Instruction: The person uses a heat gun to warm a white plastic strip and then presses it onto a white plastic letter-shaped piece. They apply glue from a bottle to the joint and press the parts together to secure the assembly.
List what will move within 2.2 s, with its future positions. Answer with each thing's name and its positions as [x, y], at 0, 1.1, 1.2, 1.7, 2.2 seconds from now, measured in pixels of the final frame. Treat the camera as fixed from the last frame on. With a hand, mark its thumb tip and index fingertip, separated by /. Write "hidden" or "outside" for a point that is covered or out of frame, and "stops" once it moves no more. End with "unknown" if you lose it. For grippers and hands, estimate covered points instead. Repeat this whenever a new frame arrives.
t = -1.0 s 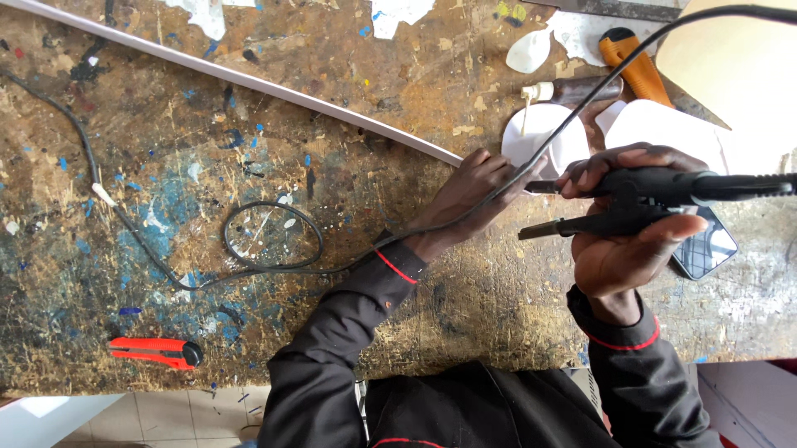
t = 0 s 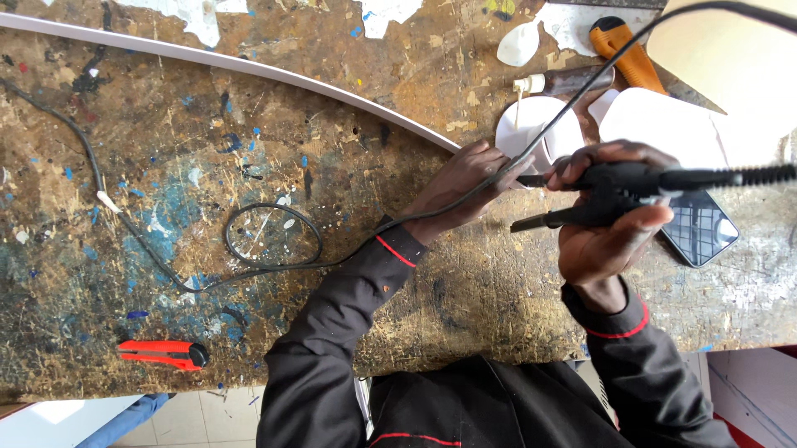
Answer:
black corded heating tongs: [619, 195] [396, 48] [410, 78] stops
long white plastic strip: [268, 71] [226, 91] [230, 95] [284, 135] [290, 143]
left hand: [517, 187]/[533, 169] [491, 191]/[522, 176] [502, 191]/[526, 178] [492, 199]/[520, 191] [500, 196]/[504, 187]
right hand: [666, 220]/[610, 162] [468, 104]/[394, 87] [487, 110]/[446, 78] [540, 202]/[533, 194] [534, 201]/[521, 180]

